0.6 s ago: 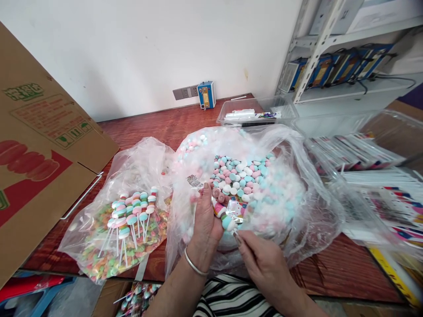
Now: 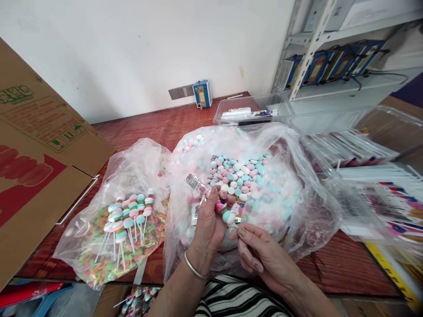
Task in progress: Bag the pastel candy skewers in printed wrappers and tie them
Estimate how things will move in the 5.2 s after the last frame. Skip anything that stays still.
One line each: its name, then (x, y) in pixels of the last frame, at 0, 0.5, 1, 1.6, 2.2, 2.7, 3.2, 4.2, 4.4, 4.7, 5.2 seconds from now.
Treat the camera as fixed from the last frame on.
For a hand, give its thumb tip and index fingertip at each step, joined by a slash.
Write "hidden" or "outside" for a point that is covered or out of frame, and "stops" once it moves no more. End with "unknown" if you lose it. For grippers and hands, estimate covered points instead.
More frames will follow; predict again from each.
pastel candy skewer: (225, 213) (225, 210) (223, 210) (226, 209) (224, 214) (225, 210) (223, 207) (225, 207) (225, 204) (232, 191) (237, 190)
printed clear wrapper: (209, 195) (210, 195) (209, 191) (210, 191) (210, 196) (214, 196) (217, 199) (219, 200) (221, 199) (229, 187) (234, 185)
left hand: (215, 187)/(219, 189) (215, 186)/(223, 193) (219, 189)/(220, 191) (220, 190)/(224, 191) (217, 188)/(221, 192) (215, 185)/(219, 181) (215, 182)/(220, 184) (213, 181)/(216, 184) (213, 181)/(219, 188) (228, 192)/(230, 189) (239, 206)/(239, 204)
right hand: (238, 228)/(233, 241) (237, 229)/(232, 230) (239, 227)/(233, 241) (240, 228)/(236, 240) (238, 237)/(236, 247) (240, 226)/(237, 238) (240, 227)/(240, 239) (245, 222)/(239, 233) (243, 222)/(238, 233) (250, 215)/(244, 224) (251, 217)/(247, 225)

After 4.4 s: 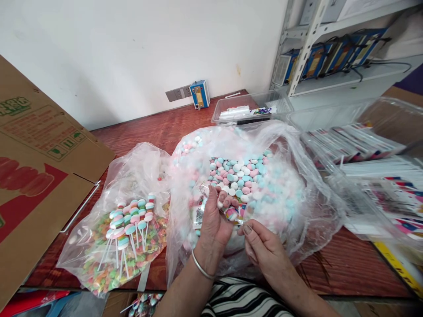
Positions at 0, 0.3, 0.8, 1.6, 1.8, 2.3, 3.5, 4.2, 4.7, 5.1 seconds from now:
pastel candy skewer: (226, 208) (233, 194) (237, 192) (231, 209) (222, 208) (222, 203) (233, 191) (228, 192) (231, 198) (233, 210)
printed clear wrapper: (221, 203) (229, 190) (234, 187) (228, 206) (222, 206) (222, 202) (232, 189) (228, 190) (229, 195) (231, 204)
left hand: (213, 184)/(219, 191) (228, 195)/(230, 192) (240, 208)/(240, 207) (218, 195)/(226, 188) (215, 188)/(216, 188) (205, 183)/(212, 180) (244, 217)/(254, 212) (242, 202)/(243, 198) (244, 209)/(248, 216) (251, 231)/(250, 228)
right hand: (244, 226)/(240, 236) (252, 218)/(246, 227) (253, 220)/(249, 229) (249, 224)/(243, 229) (244, 232)/(241, 242) (247, 232)/(244, 240) (252, 223)/(248, 232) (249, 221)/(243, 231) (247, 210)/(246, 222) (245, 228)/(249, 247)

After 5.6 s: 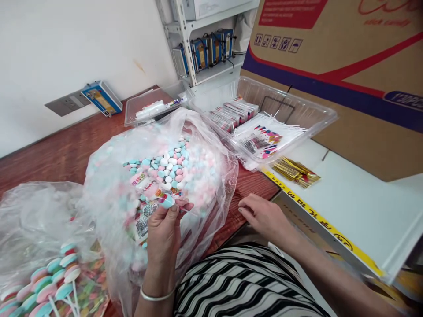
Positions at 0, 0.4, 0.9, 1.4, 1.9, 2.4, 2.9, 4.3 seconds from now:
pastel candy skewer: (160, 195) (171, 192) (173, 188) (175, 186) (179, 189) (187, 185) (185, 183) (167, 182)
printed clear wrapper: (153, 191) (167, 187) (172, 183) (175, 181) (182, 184) (190, 180) (187, 178) (167, 174)
gold twist tie: hidden hidden hidden (239, 200) (213, 186) (184, 194) (179, 197) (169, 197)
left hand: (178, 204)/(177, 202) (183, 203)/(185, 201) (178, 202)/(183, 203) (177, 201)/(182, 208) (168, 205)/(179, 201) (177, 200)/(182, 199) (175, 200)/(180, 196) (169, 197)/(173, 195)
right hand: (241, 207)/(240, 212) (239, 210)/(239, 215) (238, 202)/(230, 199) (241, 195)/(238, 197) (217, 191)/(215, 191) (191, 199)/(192, 202) (180, 198)/(184, 202) (172, 195)/(172, 201)

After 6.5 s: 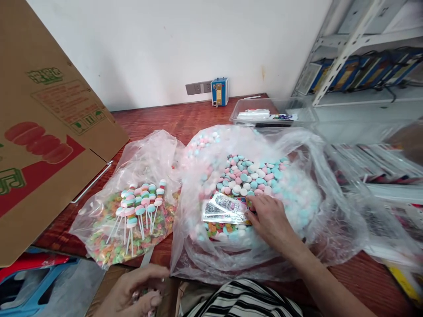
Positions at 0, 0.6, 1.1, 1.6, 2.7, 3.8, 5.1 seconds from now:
printed clear wrapper: (231, 205) (229, 207) (230, 211) (229, 209) (228, 212) (226, 210) (94, 288)
right hand: (250, 209)/(246, 201) (256, 205)/(251, 205) (253, 209)/(248, 209) (247, 209)/(248, 220) (240, 212)/(229, 211) (240, 218)/(230, 216) (161, 220)/(161, 227)

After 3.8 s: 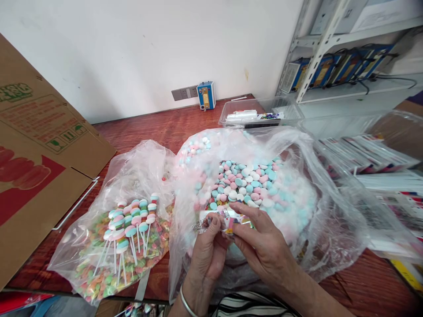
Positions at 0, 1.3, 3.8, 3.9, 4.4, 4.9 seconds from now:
printed clear wrapper: (223, 221) outside (191, 220) (193, 216) (202, 212) (206, 210)
pastel candy skewer: hidden hidden hidden (232, 237) (223, 241) (226, 237)
left hand: (219, 217)/(218, 218) outside (195, 211)/(194, 213) (194, 206)/(193, 206) (203, 195)/(203, 202) (203, 196)/(210, 200)
right hand: (238, 231)/(228, 230) (155, 239)/(155, 249) unknown

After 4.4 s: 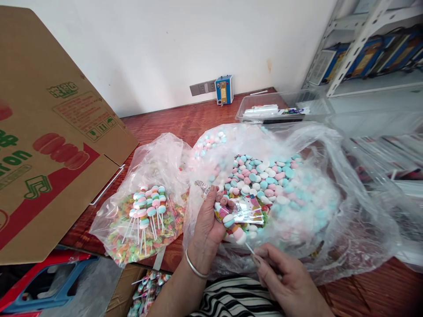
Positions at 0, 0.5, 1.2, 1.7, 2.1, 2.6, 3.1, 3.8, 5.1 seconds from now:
printed clear wrapper: (215, 201) (219, 200) (218, 200) (220, 199) (223, 200) (228, 200) (233, 206) (233, 198) (238, 193)
pastel candy skewer: (234, 229) (237, 226) (239, 222) (238, 219) (236, 219) (235, 211) (236, 213) (236, 204) (240, 197)
left hand: (217, 186)/(217, 192) (217, 186)/(223, 191) (218, 186)/(223, 185) (217, 187)/(225, 192) unknown
right hand: (253, 256)/(255, 270) (257, 248)/(257, 262) (255, 239)/(252, 244) (254, 233)/(249, 248) (252, 244)/(250, 251) (249, 235)/(252, 251) (248, 229)/(250, 244) (249, 221)/(248, 235) (256, 225)/(253, 240)

